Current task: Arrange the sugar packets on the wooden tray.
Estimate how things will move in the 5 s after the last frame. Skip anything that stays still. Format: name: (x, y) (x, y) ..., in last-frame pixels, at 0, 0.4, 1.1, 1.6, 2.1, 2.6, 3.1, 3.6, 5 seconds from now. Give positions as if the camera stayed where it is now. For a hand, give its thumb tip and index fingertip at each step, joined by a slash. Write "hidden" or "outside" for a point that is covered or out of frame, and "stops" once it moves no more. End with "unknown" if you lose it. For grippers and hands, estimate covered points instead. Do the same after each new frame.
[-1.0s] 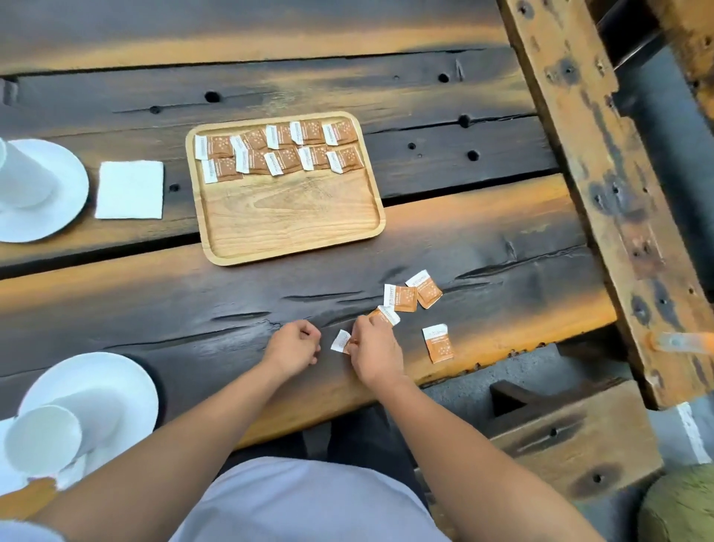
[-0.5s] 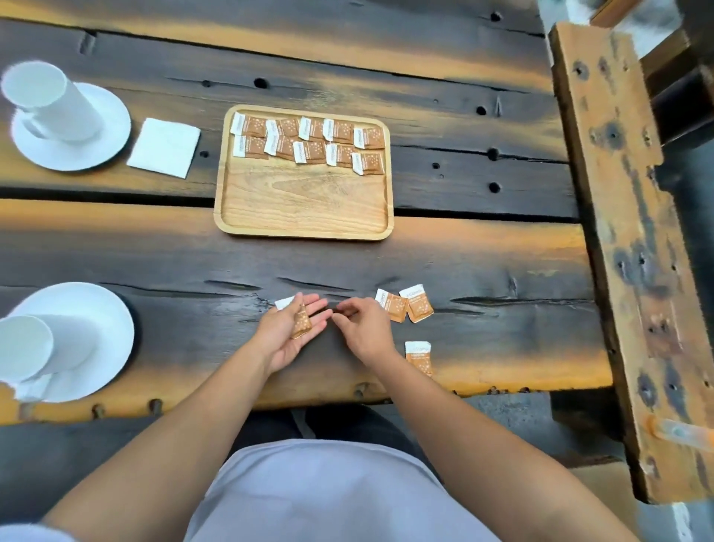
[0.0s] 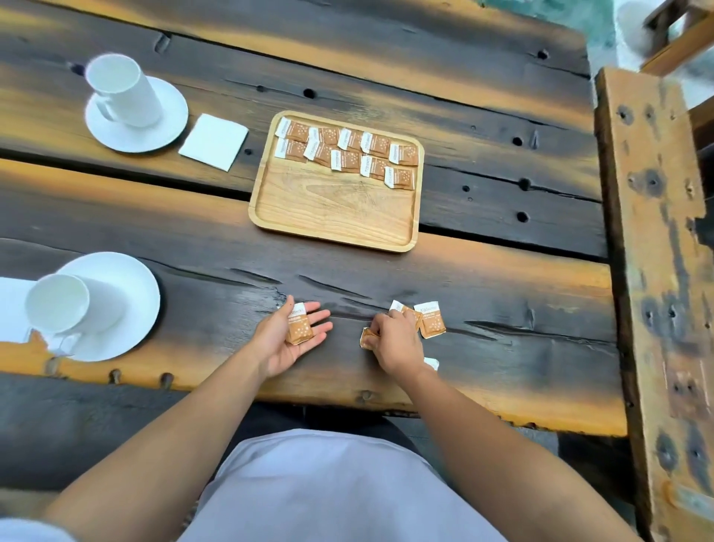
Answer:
brown and white sugar packet: (369, 338) (332, 319) (307, 326) (310, 322) hidden hidden hidden hidden hidden
brown and white sugar packet: (406, 314) (406, 314) (391, 316) (357, 324) (327, 331) (345, 332) hidden hidden hidden
brown and white sugar packet: (430, 320) (430, 320) (430, 320) (430, 320) (430, 320) (430, 333) (339, 334) (336, 333) hidden
brown and white sugar packet: (431, 365) (431, 365) (431, 365) (431, 365) (431, 365) (431, 365) (431, 365) (431, 365) (311, 296)
left hand: (292, 299)/(321, 307) (290, 290)/(318, 306) (326, 310)/(333, 323) (302, 291)/(333, 320) (325, 287)/(349, 329) (362, 324)/(365, 333) (339, 293)/(362, 327) (355, 313)/(358, 333) (309, 279)/(324, 277)
right hand: (372, 334)/(374, 331) (332, 325)/(326, 305) (396, 320)/(386, 298) (359, 311)/(361, 315) (330, 315)/(342, 312) (442, 340)/(430, 321) (349, 324)/(353, 322) (431, 351)/(422, 336) (315, 287)/(316, 298)

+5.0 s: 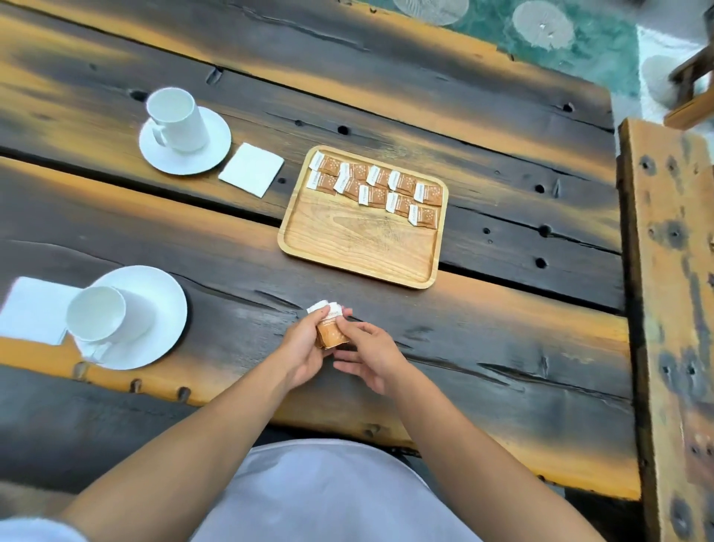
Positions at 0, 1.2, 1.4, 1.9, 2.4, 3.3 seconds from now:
brown and white sugar packet: hidden hidden hidden hidden (359, 227) (383, 234)
brown and white sugar packet: (331, 327) (334, 214) (340, 216) (357, 217) (375, 226) (410, 237)
left hand: (330, 310)/(345, 309) (314, 204)/(302, 213) (305, 200)/(300, 213) (305, 203)/(296, 198) (331, 225)/(325, 223) (336, 227)/(332, 226)
right hand: (336, 320)/(335, 329) (333, 222)/(336, 209) (337, 220)/(338, 210) (357, 219)/(353, 210) (375, 227)/(373, 218) (408, 238)/(408, 231)

